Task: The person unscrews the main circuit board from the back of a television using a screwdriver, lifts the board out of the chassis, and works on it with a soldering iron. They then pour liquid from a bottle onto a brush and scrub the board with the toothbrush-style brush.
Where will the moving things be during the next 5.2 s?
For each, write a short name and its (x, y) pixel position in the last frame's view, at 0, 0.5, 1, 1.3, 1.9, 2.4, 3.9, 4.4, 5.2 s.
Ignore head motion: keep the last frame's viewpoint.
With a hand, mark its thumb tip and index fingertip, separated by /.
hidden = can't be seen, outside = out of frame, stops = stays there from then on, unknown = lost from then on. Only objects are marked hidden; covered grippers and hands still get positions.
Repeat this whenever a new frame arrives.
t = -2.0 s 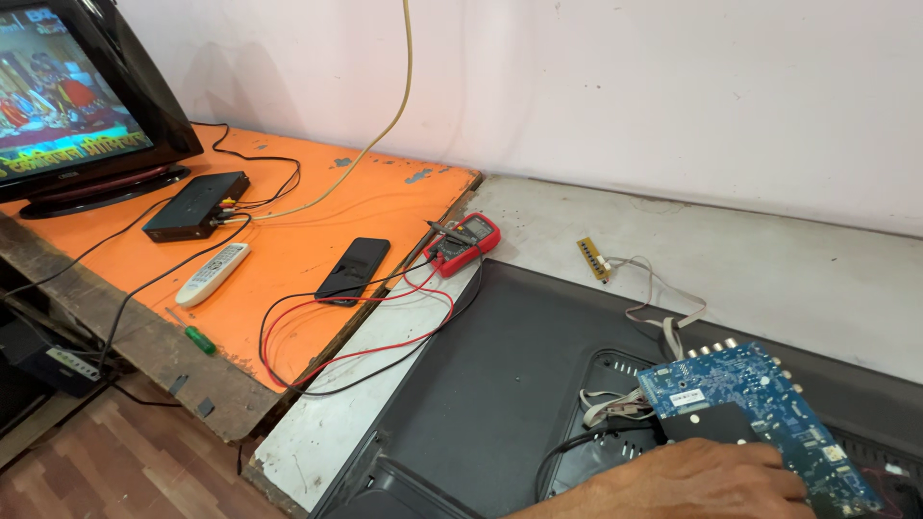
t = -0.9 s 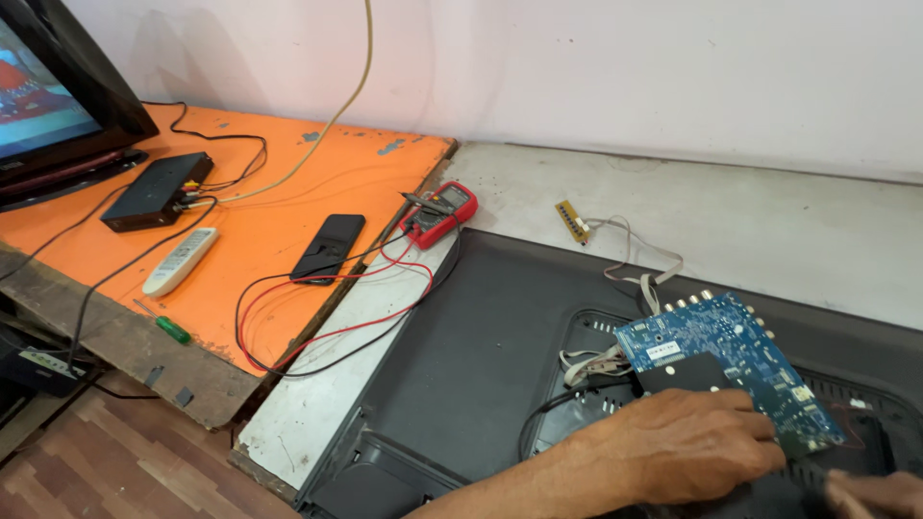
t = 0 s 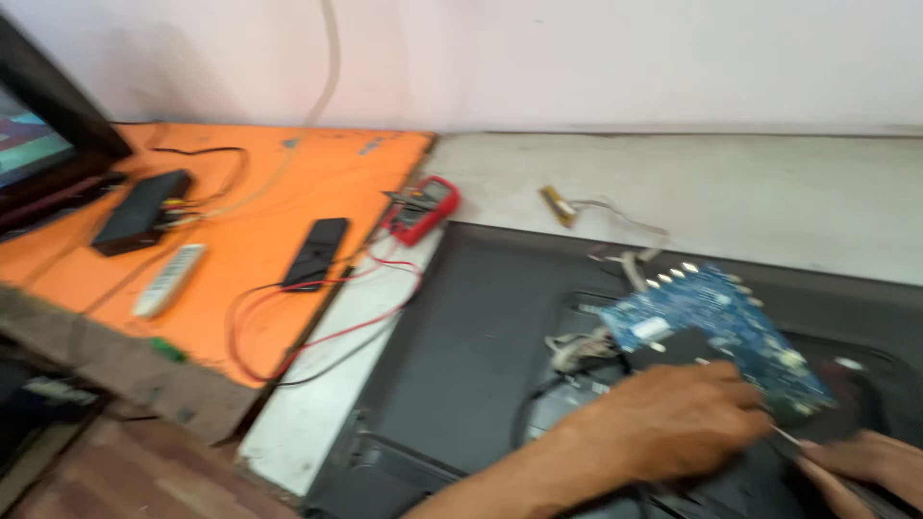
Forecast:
metal tweezers: (825, 461) (822, 439) outside outside (872, 509) (919, 517) outside outside outside
right hand: (793, 477)/(769, 448) (765, 451)/(764, 436) (814, 479)/(815, 459) (809, 476)/(815, 456) (803, 467)/(800, 446) (823, 477)/(824, 457) (802, 474)/(812, 464) (806, 473)/(812, 459) (820, 478)/(829, 469)

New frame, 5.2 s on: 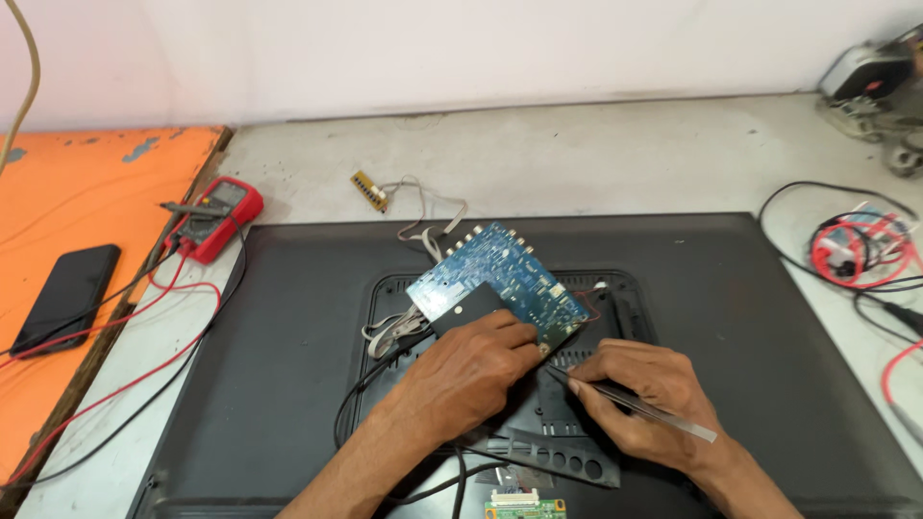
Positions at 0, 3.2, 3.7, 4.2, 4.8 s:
blue circuit board with black cover: (493, 290) hidden (500, 321) (500, 321) (500, 282)
green and black toothbrush: hidden hidden hidden outside (618, 379)
left hand: (509, 378)/(533, 363) outside outside (430, 445)/(443, 381) (533, 373)/(524, 346)

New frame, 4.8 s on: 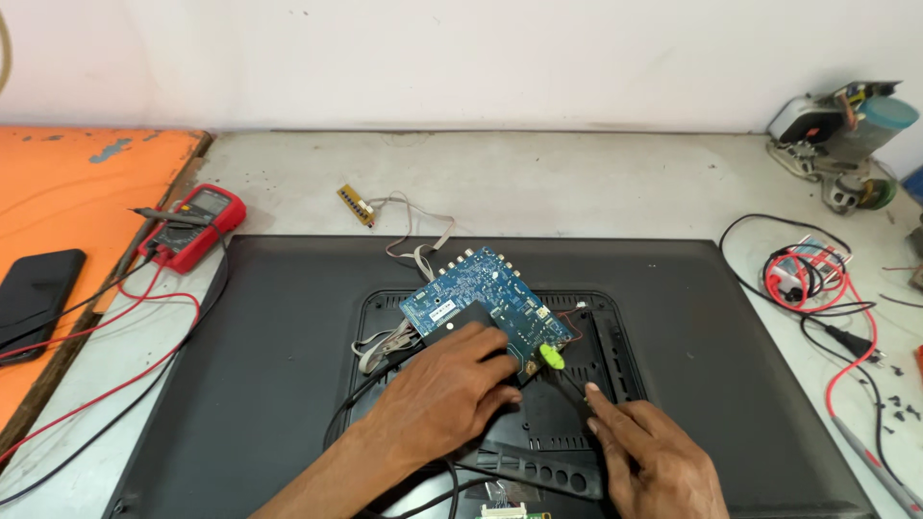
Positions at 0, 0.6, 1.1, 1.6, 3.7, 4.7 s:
blue circuit board with black cover: (483, 310) (482, 307) (482, 311) (481, 312) (509, 302) (480, 315)
green and black toothbrush: (594, 407) (578, 430) (596, 416) (586, 428) (600, 275) (626, 360)
left hand: (516, 403)/(507, 375) (488, 386)/(502, 358) (488, 389)/(503, 366) (482, 396)/(496, 379) (245, 272)/(217, 229) (507, 431)/(526, 381)
right hand: (597, 428)/(590, 382) (599, 441)/(579, 399) (590, 446)/(577, 395) (589, 453)/(574, 397) (587, 280)/(593, 269) (596, 369)/(618, 368)

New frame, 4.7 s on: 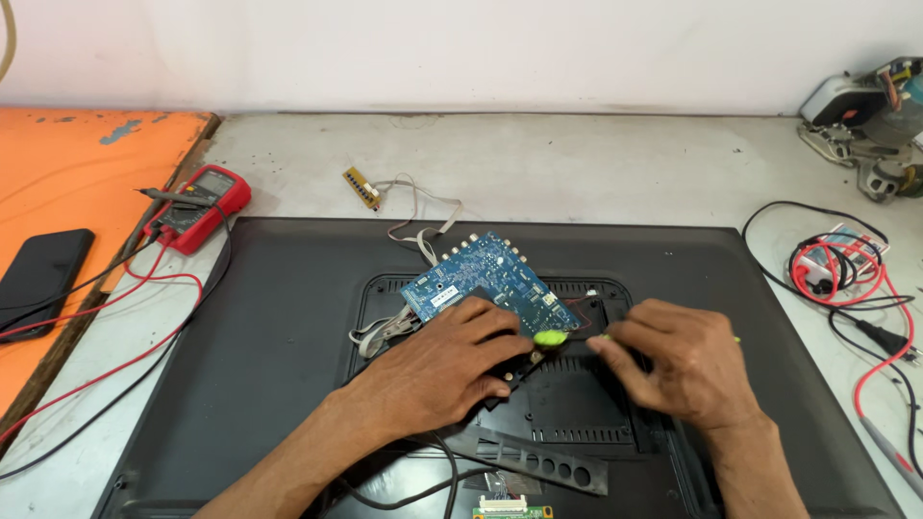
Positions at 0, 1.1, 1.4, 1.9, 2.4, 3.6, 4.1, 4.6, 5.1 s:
blue circuit board with black cover: (486, 294) (486, 297) (486, 297) (489, 298) (490, 311) (490, 348) stops
green and black toothbrush: (632, 337) (664, 321) (679, 351) stops
left hand: (506, 401)/(527, 353) (504, 400)/(500, 378) (503, 398)/(501, 379) (503, 402)/(503, 386) (488, 416)/(508, 380) outside outside outside outside
right hand: (599, 344)/(622, 343) (638, 309)/(643, 287) (607, 365)/(578, 347) (605, 370)/(575, 361) outside/(121, 316) outside outside outside outside

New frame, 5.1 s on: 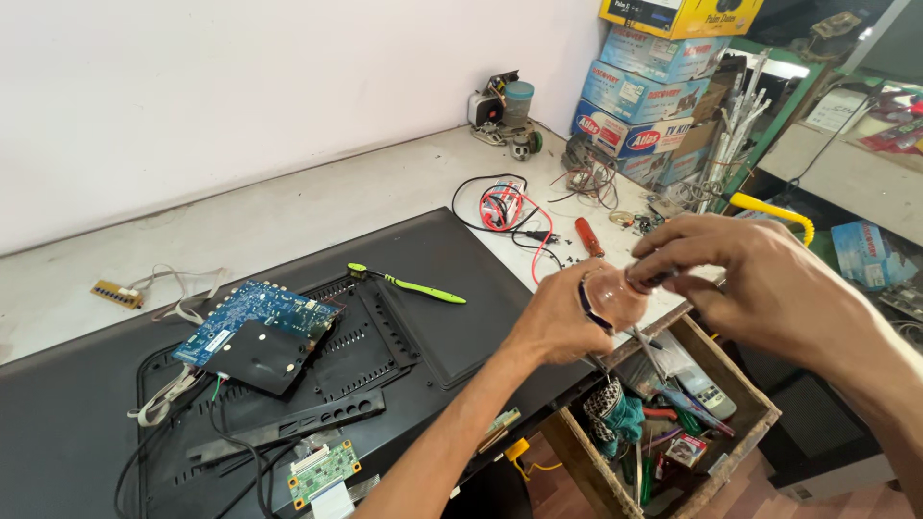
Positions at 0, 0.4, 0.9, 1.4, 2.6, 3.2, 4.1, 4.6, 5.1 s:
green and black toothbrush: (407, 284) (407, 284) (407, 284) (418, 287) (512, 214) (507, 155) (505, 145) (501, 148) (498, 150)
clear plastic bottle with label: (600, 300) (592, 281) (499, 233) (427, 195) (368, 199) (373, 136) (374, 121) stops
black bottle cap: (652, 274) (630, 254) (641, 278) (637, 290) stops
left hand: (612, 342)/(617, 290) (594, 323)/(601, 272) (530, 266)/(522, 211) (460, 240)/(447, 173) (398, 254)/(416, 159) (367, 206)/(416, 130) (355, 184)/(412, 122) (354, 183)/(411, 117) (355, 180)/(411, 127)
right hand: (648, 289)/(631, 264) (652, 269)/(619, 250) (635, 290)/(634, 271) (432, 302)/(439, 285) (571, 246)/(537, 210) (563, 168)/(524, 137) (562, 165)/(519, 135) (564, 171)/(514, 139) (558, 169)/(511, 140)

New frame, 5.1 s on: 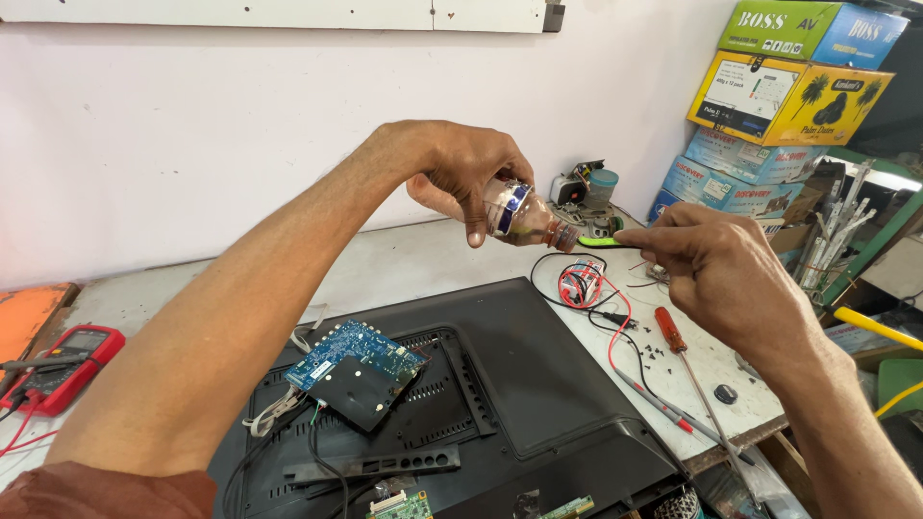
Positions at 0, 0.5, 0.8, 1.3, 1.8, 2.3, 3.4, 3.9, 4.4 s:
blue circuit board with black cover: (355, 371) (355, 371) (355, 371) (355, 371) (355, 371) (355, 371) (351, 345) (332, 348) (318, 342)
green and black toothbrush: (609, 241) (649, 234) (672, 254) (710, 279) (761, 305) (774, 345) (519, 381) (437, 401) (411, 411)
clear plastic bottle with label: (498, 205) (495, 219) (511, 243) (553, 268) (602, 292) (592, 303) (599, 293) stops
left hand: (468, 249)/(520, 208) (481, 269)/(525, 213) (510, 289)/(535, 232) (551, 309)/(573, 251) (628, 317)/(614, 272) (625, 301)/(614, 268) (392, 384)/(400, 371) (363, 392)/(362, 381) (352, 393)/(352, 380)
right hand: (663, 263)/(619, 232) (690, 252)/(663, 222) (713, 259)/(702, 241) (773, 290)/(764, 281) (813, 326)/(798, 314) (812, 367)/(799, 362) (560, 418)/(547, 400) (461, 426)/(461, 403) (444, 437)/(422, 415)

